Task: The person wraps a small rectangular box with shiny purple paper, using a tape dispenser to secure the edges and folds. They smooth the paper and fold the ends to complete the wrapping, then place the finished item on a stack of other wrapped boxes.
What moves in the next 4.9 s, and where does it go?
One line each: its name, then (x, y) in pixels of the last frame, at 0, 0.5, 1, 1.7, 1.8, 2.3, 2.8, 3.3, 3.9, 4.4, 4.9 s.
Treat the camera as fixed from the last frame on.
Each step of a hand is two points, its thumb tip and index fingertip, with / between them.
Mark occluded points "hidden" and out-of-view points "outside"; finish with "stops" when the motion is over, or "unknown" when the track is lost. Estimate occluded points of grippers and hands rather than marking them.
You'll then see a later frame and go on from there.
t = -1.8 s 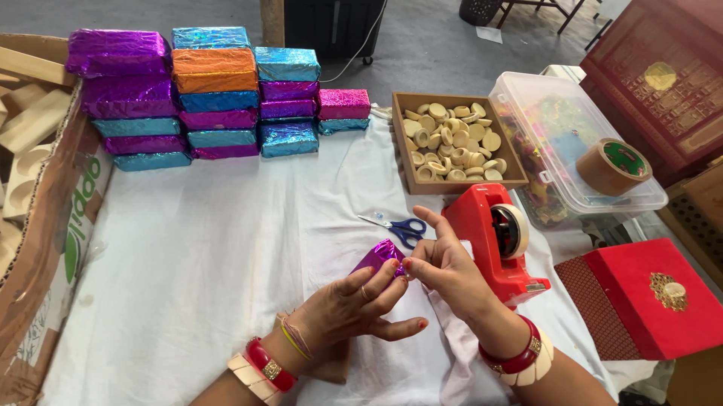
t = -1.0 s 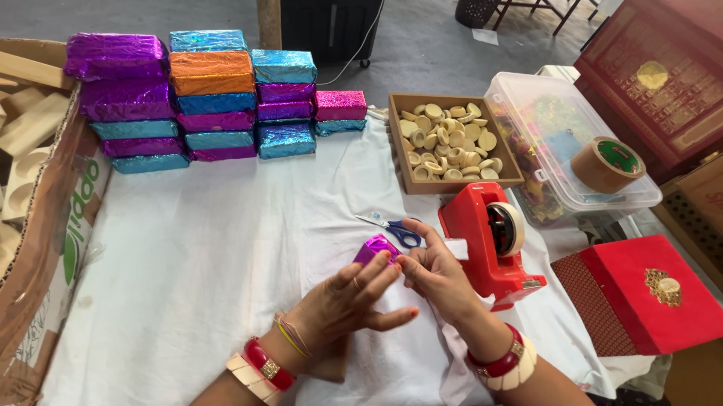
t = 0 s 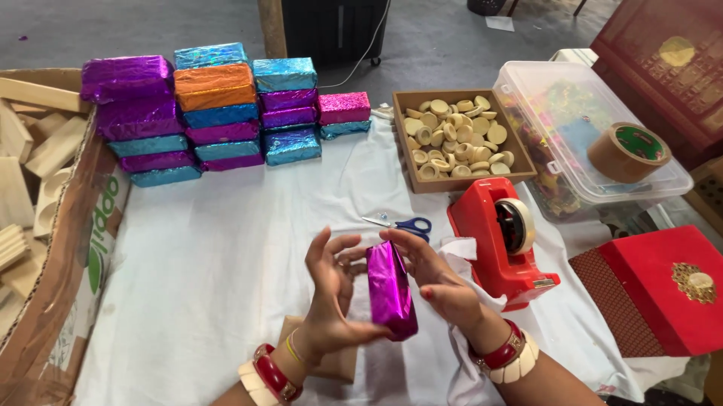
small box wrapped in shiny purple paper: (391, 290) (378, 278) (384, 268) (373, 258) (372, 260) (371, 259) (371, 252) stops
strip of clear tape: hidden hidden hidden hidden hidden hidden hidden hidden (560, 243) (556, 288) hidden
left hand: (386, 334)/(327, 228) (370, 285)/(331, 235) (348, 258)/(354, 256) (350, 261)/(335, 277) (348, 256)/(328, 268) (351, 275)/(357, 269) (354, 277)/(360, 265) (353, 278)/(356, 267) (359, 273)/(365, 263) (355, 273)/(363, 260) (353, 269)/(359, 264)
right hand: (426, 293)/(390, 232) (375, 308)/(385, 244) (404, 276)/(406, 218) (407, 256)/(397, 241) (412, 256)/(407, 235) (416, 274)/(384, 258) (455, 267)/(445, 254) (557, 267)/(546, 259) (583, 256)/(582, 252) (560, 292)/(573, 281) (545, 324)/(559, 306)

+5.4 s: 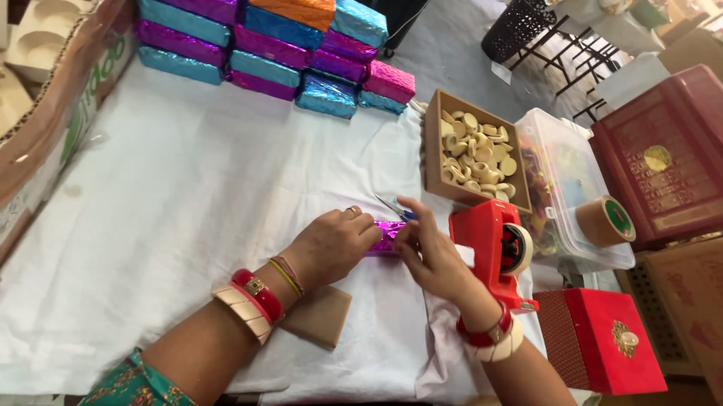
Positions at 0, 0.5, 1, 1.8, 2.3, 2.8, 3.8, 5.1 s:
small box wrapped in shiny purple paper: (385, 238) (379, 236) (383, 237) (383, 236) (388, 236) (362, 213) (370, 236) (366, 235)
left hand: (362, 243)/(368, 239) (366, 240)/(361, 242) (367, 245)/(365, 246) (366, 245)/(363, 248) (366, 243)/(368, 240) (373, 240)/(352, 195) (359, 221)/(330, 174) (355, 231)/(348, 225)
right hand: (402, 249)/(403, 199) (389, 237)/(380, 181) (398, 234)/(396, 181) (387, 236)/(381, 184) (392, 236)/(400, 191) (473, 289)/(503, 250) (514, 309)/(501, 304) (553, 330)/(552, 313)

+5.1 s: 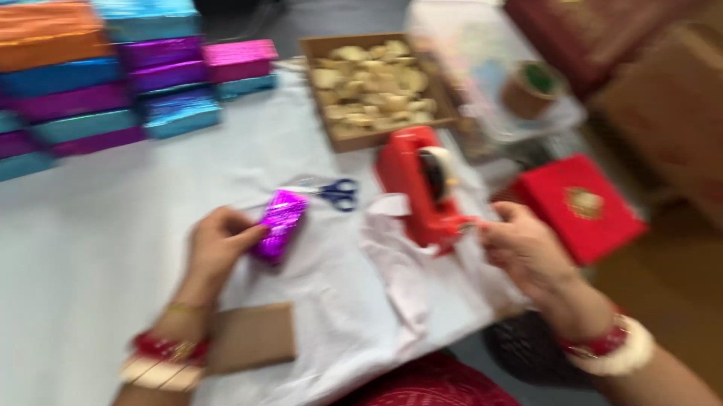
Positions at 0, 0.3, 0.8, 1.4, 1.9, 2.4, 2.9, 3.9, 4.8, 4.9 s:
small box wrapped in shiny purple paper: (279, 226) (275, 225) (276, 224) (264, 218) (248, 241) (252, 243) (269, 223) (223, 219) (217, 212) (216, 210)
left hand: (263, 229)/(253, 227) (257, 228)/(250, 227) (259, 230)/(252, 229) (246, 221)/(237, 215) (244, 226)/(234, 223) (246, 231)/(236, 226) (248, 230)/(238, 228) (151, 199)/(149, 214) (207, 245)/(180, 203) (208, 243)/(181, 199)
right hand: (485, 228)/(487, 207) (475, 237)/(478, 220) (461, 235)/(467, 220) (395, 287)/(380, 230) (259, 235)/(170, 199) (257, 225)/(174, 191) (272, 211)/(235, 159) (274, 188)/(255, 176) (273, 213)/(226, 166) (267, 221)/(223, 168)

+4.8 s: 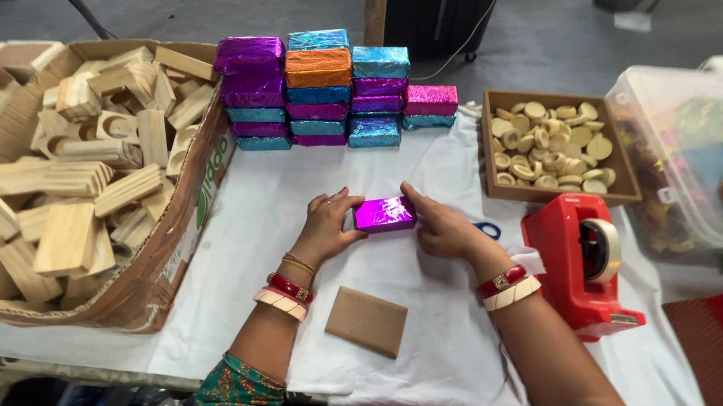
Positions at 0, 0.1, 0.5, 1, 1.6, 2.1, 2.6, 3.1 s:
small box wrapped in shiny purple paper: (384, 214) (385, 212) (390, 193) (424, 133) (412, 128) stops
left hand: (367, 236)/(361, 199) (367, 235)/(363, 196) (346, 196)/(331, 172) (352, 208)/(347, 197) (357, 211)/(352, 200) (358, 211)/(354, 200) (358, 196)/(345, 180) (300, 175)/(298, 169)
right hand: (426, 231)/(404, 181) (419, 235)/(401, 181) (409, 211)/(402, 178) (438, 141)/(447, 109) (423, 138)/(433, 120) (424, 136)/(433, 119) (459, 118)/(456, 113) (339, 241)/(325, 208)

